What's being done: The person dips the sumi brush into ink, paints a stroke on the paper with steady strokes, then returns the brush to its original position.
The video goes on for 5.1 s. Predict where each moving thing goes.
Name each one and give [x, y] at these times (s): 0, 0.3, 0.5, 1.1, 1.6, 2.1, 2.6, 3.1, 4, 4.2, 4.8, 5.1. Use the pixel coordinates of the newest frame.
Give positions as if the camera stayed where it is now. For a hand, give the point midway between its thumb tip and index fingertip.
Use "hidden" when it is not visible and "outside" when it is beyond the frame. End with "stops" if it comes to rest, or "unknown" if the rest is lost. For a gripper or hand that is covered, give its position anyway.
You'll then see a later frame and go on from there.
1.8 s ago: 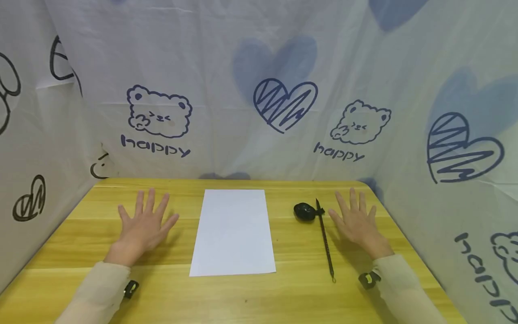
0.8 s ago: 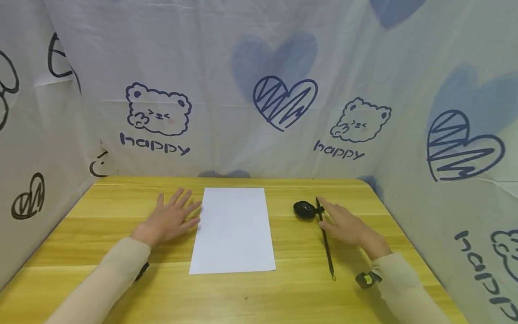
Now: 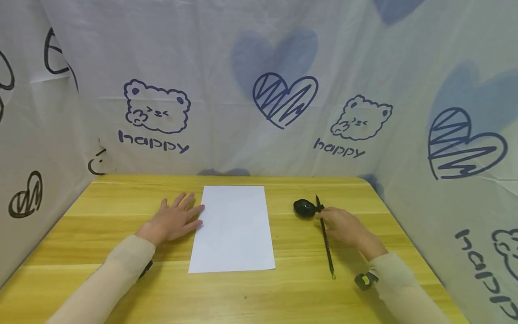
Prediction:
black sumi brush: [325, 236] [325, 236] [325, 236] [325, 236] [325, 235] [323, 235] [323, 235] [322, 228] [322, 194] [321, 183] [322, 179] [322, 179]
right hand: [316, 220] [316, 222] [316, 222] [317, 221] [315, 222] [315, 224] [317, 225] [316, 220] [309, 191] [310, 188] stops

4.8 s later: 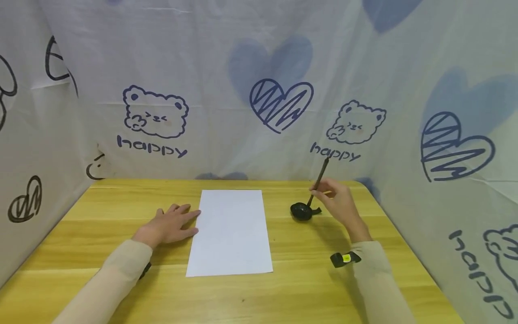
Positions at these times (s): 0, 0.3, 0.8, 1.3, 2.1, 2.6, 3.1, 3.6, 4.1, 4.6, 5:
right hand: [307, 188] [308, 187] [310, 186] [308, 185] [307, 186] [308, 185] [311, 181] [311, 181] [309, 182] [311, 181] [310, 177]

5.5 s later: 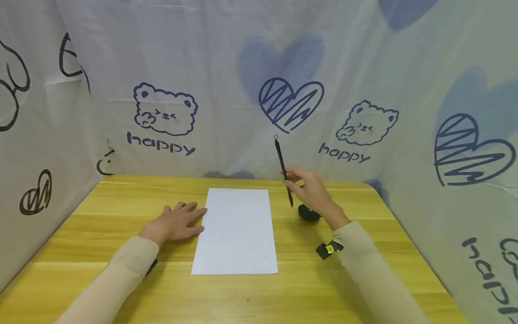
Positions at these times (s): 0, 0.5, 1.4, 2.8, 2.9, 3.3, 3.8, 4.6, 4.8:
black sumi brush: [284, 172] [259, 171] [236, 180] [223, 184] [224, 184] [225, 185] stops
right hand: [279, 177] [254, 177] [232, 185] [220, 188] [220, 188] [221, 191] stops

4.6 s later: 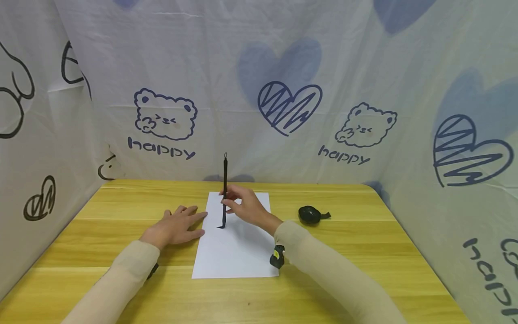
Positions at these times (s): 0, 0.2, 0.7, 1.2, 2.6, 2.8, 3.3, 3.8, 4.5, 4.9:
black sumi brush: [225, 192] [226, 192] [229, 191] [232, 190] [243, 189] [244, 189] [247, 188] [248, 188] stops
right hand: [221, 198] [222, 197] [224, 196] [228, 196] [239, 195] [240, 194] [242, 194] [244, 193] stops

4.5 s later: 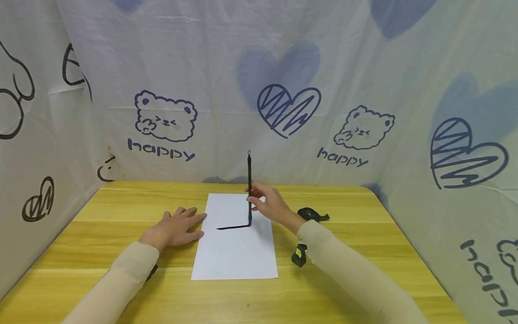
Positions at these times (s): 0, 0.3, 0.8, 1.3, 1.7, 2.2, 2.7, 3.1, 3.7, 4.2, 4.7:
black sumi brush: [250, 190] [251, 190] [251, 190] [252, 190] [254, 190] [261, 184] [283, 176] [299, 174] [317, 182] [316, 203] [322, 222]
right hand: [245, 195] [246, 195] [246, 195] [248, 194] [249, 194] [256, 188] [275, 181] [289, 181] [306, 187] [311, 203] [316, 213]

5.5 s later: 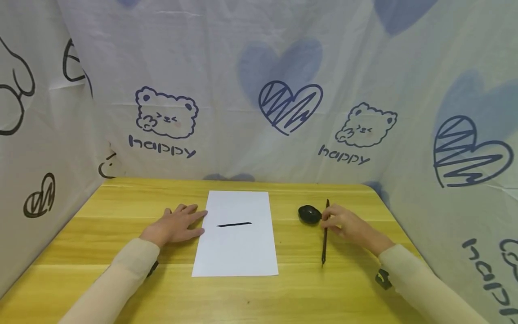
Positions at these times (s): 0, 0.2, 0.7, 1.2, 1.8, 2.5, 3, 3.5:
black sumi brush: [325, 232] [327, 234] [325, 236] [325, 240] [326, 241] stops
right hand: [319, 223] [319, 225] [319, 227] [317, 230] [317, 233] [319, 228] [310, 213] [300, 208]

